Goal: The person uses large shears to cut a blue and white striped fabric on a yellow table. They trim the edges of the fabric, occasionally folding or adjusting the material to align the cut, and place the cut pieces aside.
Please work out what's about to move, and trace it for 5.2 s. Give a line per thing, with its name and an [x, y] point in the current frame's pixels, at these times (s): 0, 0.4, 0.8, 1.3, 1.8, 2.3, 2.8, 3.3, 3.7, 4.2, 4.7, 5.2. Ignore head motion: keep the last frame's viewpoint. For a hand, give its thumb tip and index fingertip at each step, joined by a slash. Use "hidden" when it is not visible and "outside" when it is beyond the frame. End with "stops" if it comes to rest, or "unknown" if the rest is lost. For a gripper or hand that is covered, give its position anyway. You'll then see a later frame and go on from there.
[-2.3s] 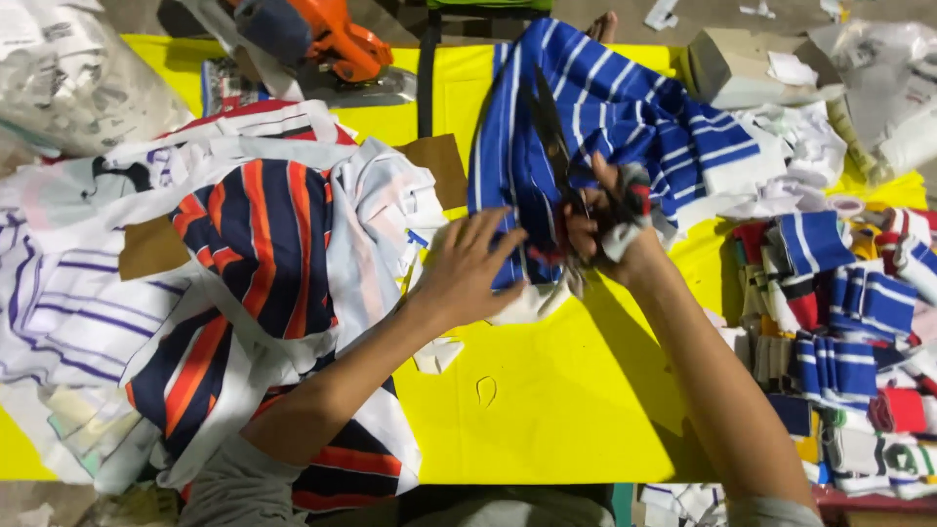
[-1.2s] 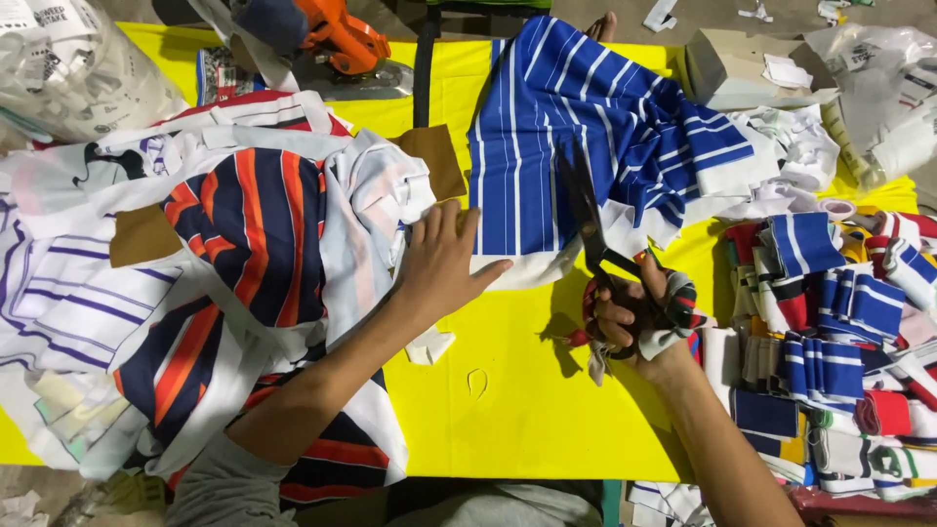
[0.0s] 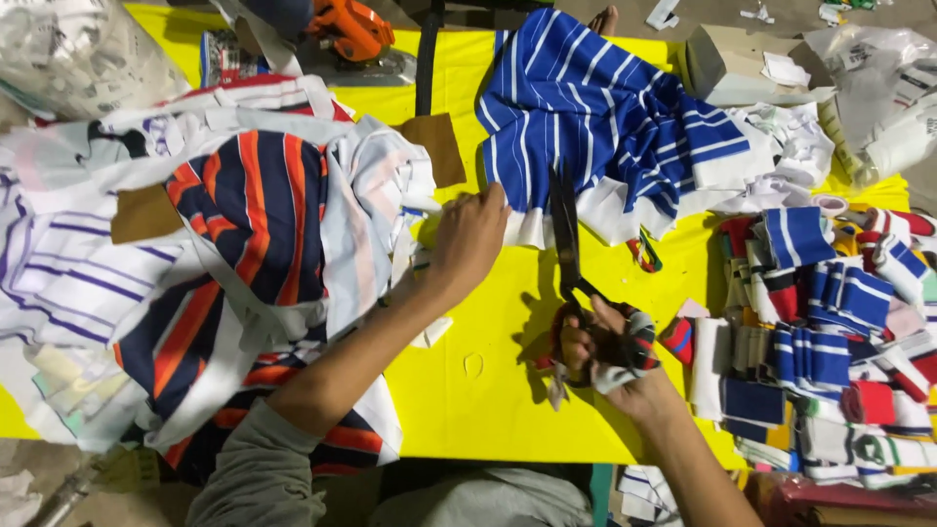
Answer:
large black shears: [570, 275] [572, 291] [554, 334] [535, 356] [540, 323] [534, 334] [531, 327] [527, 332] [521, 333] [519, 334] [518, 330] [518, 325]
blue and white striped fabric: [597, 124] [594, 135] [598, 139] [600, 146] [597, 143] [590, 144] [588, 144] [584, 149] stops
left hand: [508, 213]/[503, 205] [503, 230]/[504, 221] [508, 205]/[502, 184] [508, 193]/[492, 167] [506, 250]/[489, 207] [498, 245]/[494, 219] [507, 248]/[500, 218] [507, 251]/[499, 217] stops
right hand: [603, 286]/[571, 320] [615, 308]/[571, 338] [598, 355]/[548, 390] [604, 375]/[533, 427] [571, 337]/[522, 381] [549, 341]/[542, 410] [548, 331]/[542, 397] [540, 338]/[538, 403] [526, 339]/[525, 402] [513, 345]/[514, 407] [501, 347]/[504, 408] [499, 339]/[499, 398]

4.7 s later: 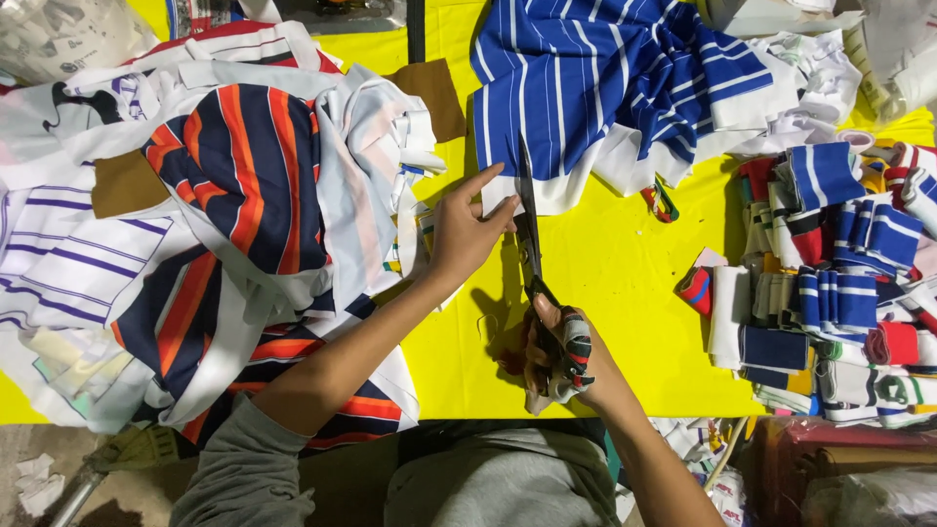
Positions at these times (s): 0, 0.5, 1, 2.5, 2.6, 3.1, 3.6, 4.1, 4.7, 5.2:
large black shears: [533, 278] [532, 274] [533, 269] [536, 250] [534, 249] [533, 245] stops
left hand: [514, 201]/[500, 164] [515, 202]/[501, 166] [514, 204]/[502, 168] [515, 211]/[502, 173] [516, 211]/[503, 173] [513, 215]/[502, 177] [516, 217]/[505, 180] [516, 217]/[508, 176] [517, 220]/[510, 182] [518, 223]/[509, 184]
right hand: [517, 296]/[522, 359] [514, 289]/[515, 350] [510, 288]/[510, 349] [509, 266]/[518, 326] [509, 268]/[519, 327] [509, 261]/[513, 320] [513, 259]/[513, 318] [516, 255]/[519, 318] [540, 251]/[532, 294] [547, 251]/[533, 293]

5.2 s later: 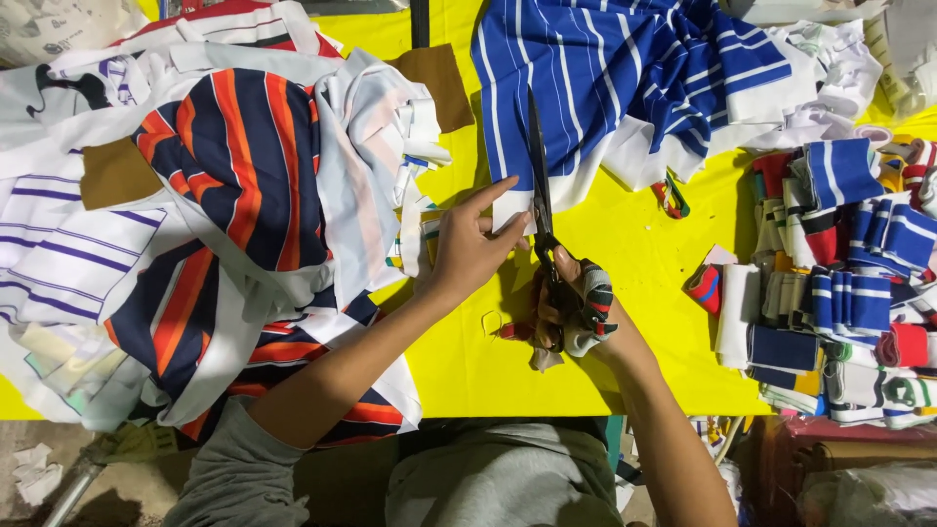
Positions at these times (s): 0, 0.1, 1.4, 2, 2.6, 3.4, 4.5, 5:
large black shears: [546, 239] [547, 238] [547, 234] [550, 232] [549, 228] [651, 276] [609, 270] [593, 230]
blue and white striped fabric: [609, 78] [610, 77] [609, 77] [609, 77] [608, 77] [614, 74] [625, 56] [626, 55]
left hand: [526, 218]/[518, 177] [527, 220]/[520, 178] [524, 230]/[521, 190] [523, 230]/[522, 192] [526, 237]/[524, 202] [537, 228]/[523, 173] [525, 144]/[527, 133] [526, 109]/[498, 114]
right hand: [555, 247]/[539, 290] [557, 252]/[539, 293] [557, 238]/[545, 281] [557, 237]/[549, 289] [545, 231]/[551, 288] [710, 319]/[668, 358] [631, 299]/[617, 349] [590, 241]/[595, 317]

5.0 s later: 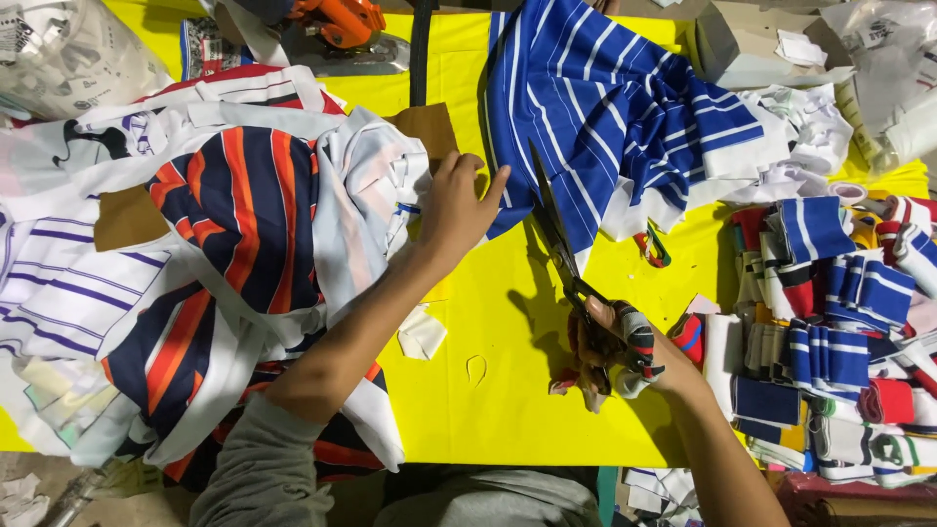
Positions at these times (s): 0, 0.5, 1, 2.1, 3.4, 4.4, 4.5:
large black shears: [572, 281] [560, 262] [570, 275] [580, 272] stops
left hand: [509, 167]/[484, 170] [501, 164]/[493, 160] [513, 189]/[510, 150] [522, 218]/[520, 175] [526, 221]/[510, 156] [528, 231]/[511, 163] [528, 231]/[511, 163]
right hand: [570, 291]/[576, 365] [560, 286]/[560, 323] [614, 282]/[582, 342] [598, 296]/[587, 333] [603, 291]/[604, 334] stops

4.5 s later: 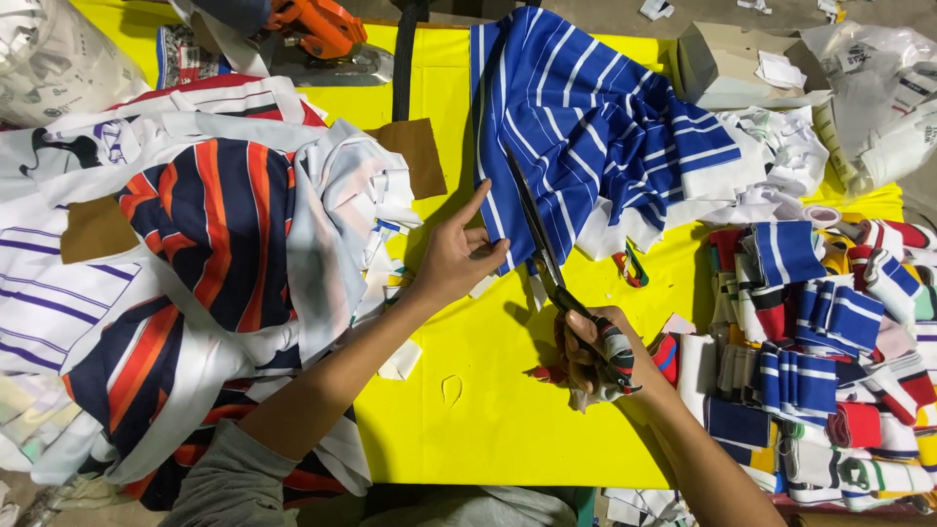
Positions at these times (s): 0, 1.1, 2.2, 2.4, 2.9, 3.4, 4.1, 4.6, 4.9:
left hand: [504, 250]/[489, 181] [496, 196]/[486, 183] [506, 219]/[493, 170] [506, 218]/[495, 170] [509, 217]/[497, 170] [513, 221]/[498, 172] [510, 220]/[498, 170] [513, 225]/[502, 173] [515, 227]/[506, 177]
right hand: [571, 309]/[571, 352] [574, 313]/[571, 353] [573, 317]/[557, 357] [570, 318]/[557, 358] [561, 321]/[552, 356] [551, 322]/[545, 356] [541, 324]/[541, 356] [566, 316]/[561, 350] [571, 323]/[565, 355]

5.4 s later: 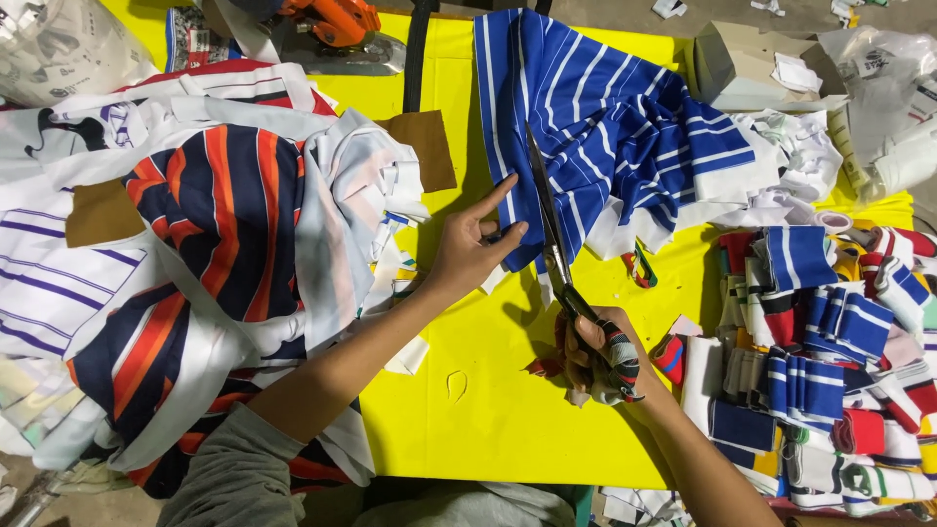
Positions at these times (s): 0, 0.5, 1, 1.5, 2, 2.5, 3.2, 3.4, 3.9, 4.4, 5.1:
left hand: [527, 227]/[519, 176] [523, 231]/[515, 165] [502, 189]/[491, 149] [514, 211]/[496, 155] [518, 220]/[501, 161] [517, 218]/[499, 159] [517, 220]/[501, 159] [506, 211]/[482, 151] [496, 186]/[470, 141] [506, 204]/[490, 156] [510, 210]/[495, 158]
right hand: [592, 319]/[563, 343] [568, 318]/[571, 356] [560, 319]/[562, 359] [577, 321]/[565, 357] [578, 319]/[564, 353] [578, 319]/[565, 357] [553, 334]/[551, 363] [556, 329]/[555, 361] [558, 320]/[555, 360] [575, 327]/[559, 359] [570, 328]/[564, 359]

